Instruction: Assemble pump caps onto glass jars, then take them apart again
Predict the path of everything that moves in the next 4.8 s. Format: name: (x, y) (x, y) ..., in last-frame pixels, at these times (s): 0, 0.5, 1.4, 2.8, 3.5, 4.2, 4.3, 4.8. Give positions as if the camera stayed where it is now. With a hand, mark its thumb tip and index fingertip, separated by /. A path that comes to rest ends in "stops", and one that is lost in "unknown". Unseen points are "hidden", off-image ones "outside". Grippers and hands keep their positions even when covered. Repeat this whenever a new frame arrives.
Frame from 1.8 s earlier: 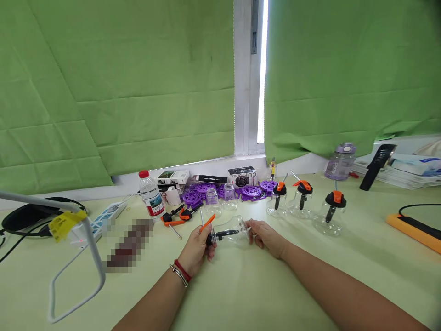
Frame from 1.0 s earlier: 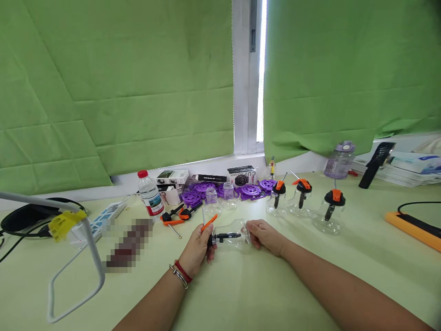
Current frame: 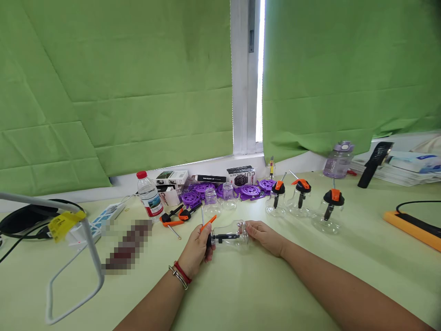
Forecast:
right hand: (246, 225)/(237, 232) (248, 225)/(237, 217) (247, 225)/(234, 221) (243, 244)/(237, 213) (244, 239)/(236, 216) (245, 238)/(236, 218) (244, 242)/(236, 220) (241, 248)/(233, 219)

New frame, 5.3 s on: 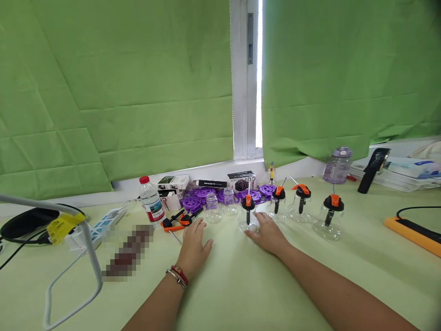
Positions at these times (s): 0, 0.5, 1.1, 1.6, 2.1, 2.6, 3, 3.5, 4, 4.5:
clear glass jar: (248, 220) (258, 212) (261, 210) stops
black and orange pump cap: (248, 204) (259, 196) (262, 194) stops
clear glass jar: (230, 204) (230, 204) (230, 204) (229, 205) (232, 205) (237, 222) (243, 229) (249, 229) (255, 232) (249, 240)
black and orange pump cap: (187, 219) (187, 219) (187, 219) (187, 219) (191, 210) (186, 213) (189, 226) (203, 239) (206, 238) (222, 248)
left hand: (209, 240)/(208, 226) (191, 235)/(194, 221) (191, 236)/(193, 219) (191, 236)/(193, 222) (196, 227)/(196, 211) (191, 218)/(188, 210) (190, 215)/(187, 212) (199, 227)/(201, 234) (201, 228)/(203, 236) (218, 236)/(218, 246)
right hand: (248, 230)/(252, 214) (258, 219)/(266, 205) (249, 231)/(246, 209) (230, 214)/(239, 196) (231, 217)/(238, 201) (235, 235)/(242, 216) (243, 244)/(246, 224) (259, 226)/(256, 218) (265, 219)/(258, 220) (256, 228)/(248, 229)

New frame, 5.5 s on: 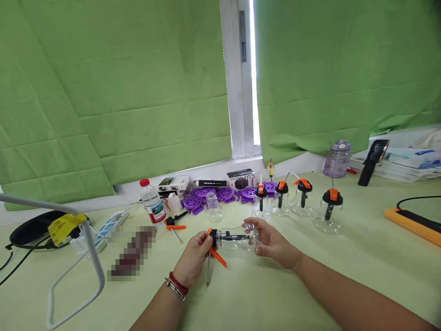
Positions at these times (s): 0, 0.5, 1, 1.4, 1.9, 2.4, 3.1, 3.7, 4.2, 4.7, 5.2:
clear glass jar: (243, 238) (237, 245) (233, 252) (235, 251) (242, 249) (235, 239) (241, 248) (236, 243) (241, 247) (235, 241) (238, 244)
black and orange pump cap: (214, 239) (210, 236) (207, 249) (208, 248) (215, 248) (209, 246) stops
left hand: (214, 235)/(219, 238) (205, 230)/(212, 227) (209, 231)/(214, 244) (207, 228)/(210, 245) (217, 234)/(215, 246) (210, 230)/(210, 242) (217, 234)/(214, 246) (211, 230)/(211, 243) stops
right hand: (256, 251)/(247, 223) (252, 256)/(240, 235) (249, 262)/(232, 265) (248, 274)/(238, 232) (254, 227)/(246, 246) (250, 255)/(244, 219) (254, 232)/(249, 257) (252, 259)/(242, 223) (253, 239)/(253, 254) (251, 263)/(243, 221) (251, 254)/(242, 224)

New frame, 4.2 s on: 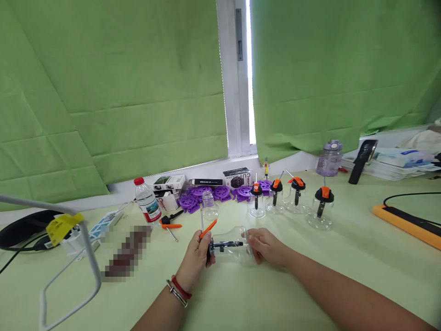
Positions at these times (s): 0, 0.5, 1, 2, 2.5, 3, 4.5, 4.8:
clear glass jar: (236, 245) (231, 239) (233, 242) (236, 246) (237, 246) (238, 245) (277, 231) (279, 228)
black and orange pump cap: (209, 246) (205, 245) (207, 246) (210, 247) (210, 247) (211, 246) (278, 211) (281, 208)
left hand: (211, 232)/(210, 243) (206, 229)/(206, 242) (208, 230)/(208, 242) (213, 231)/(210, 243) (213, 232)/(210, 245) (214, 233)/(211, 245) (184, 237)/(181, 231) (196, 243)/(195, 237)
right hand: (248, 236)/(248, 252) (246, 259)/(238, 219) (246, 251)/(237, 222) (245, 228)/(242, 244) (246, 228)/(243, 244) (246, 226)/(241, 244) (284, 244)/(272, 221) unknown

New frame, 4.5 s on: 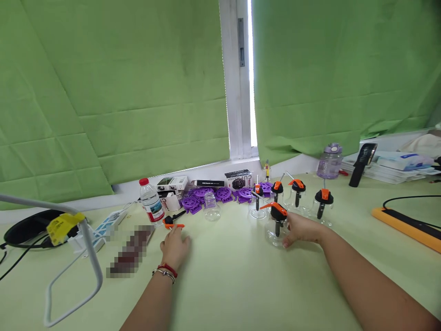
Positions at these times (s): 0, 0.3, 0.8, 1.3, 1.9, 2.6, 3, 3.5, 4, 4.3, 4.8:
clear glass jar: (278, 232) (280, 229) (283, 225) (286, 224) (275, 218) stops
black and orange pump cap: (278, 212) (281, 210) (286, 205) (289, 205) (276, 199) stops
clear glass jar: (211, 208) (211, 208) (211, 208) (211, 208) (211, 208) (211, 208) (215, 208) (232, 228) (236, 226) (233, 230) (233, 232)
black and orange pump cap: (169, 221) (175, 225) (183, 232) (184, 234) (186, 236) (185, 233) (181, 228) (182, 231) (186, 231) (190, 231) (200, 234)
left hand: (187, 237)/(184, 231) (199, 243)/(197, 237) (184, 241)/(185, 225) (186, 243)/(188, 228) (187, 244)/(191, 233) (188, 239)/(188, 229) (179, 224)/(181, 226) (176, 223)/(182, 227) (181, 222)/(187, 226) (187, 223)/(193, 229) (197, 225)/(201, 232)

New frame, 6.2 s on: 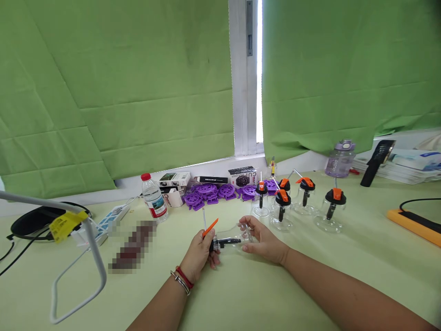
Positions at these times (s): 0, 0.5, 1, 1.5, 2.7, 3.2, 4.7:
black and orange pump cap: (211, 243) (211, 242) (210, 240) (206, 237) (205, 236) (203, 235) (207, 240)
left hand: (215, 228)/(215, 237) (214, 227)/(215, 236) (223, 233)/(215, 237) (218, 231)/(211, 236) (216, 230)/(208, 236) (214, 228)/(209, 233) (205, 224)/(211, 237)
right hand: (244, 249)/(242, 225) (243, 246)/(241, 225) (244, 229)/(241, 229) (243, 239)/(239, 215) (245, 232)/(236, 220) (243, 254)/(238, 225) (247, 232)/(240, 231)

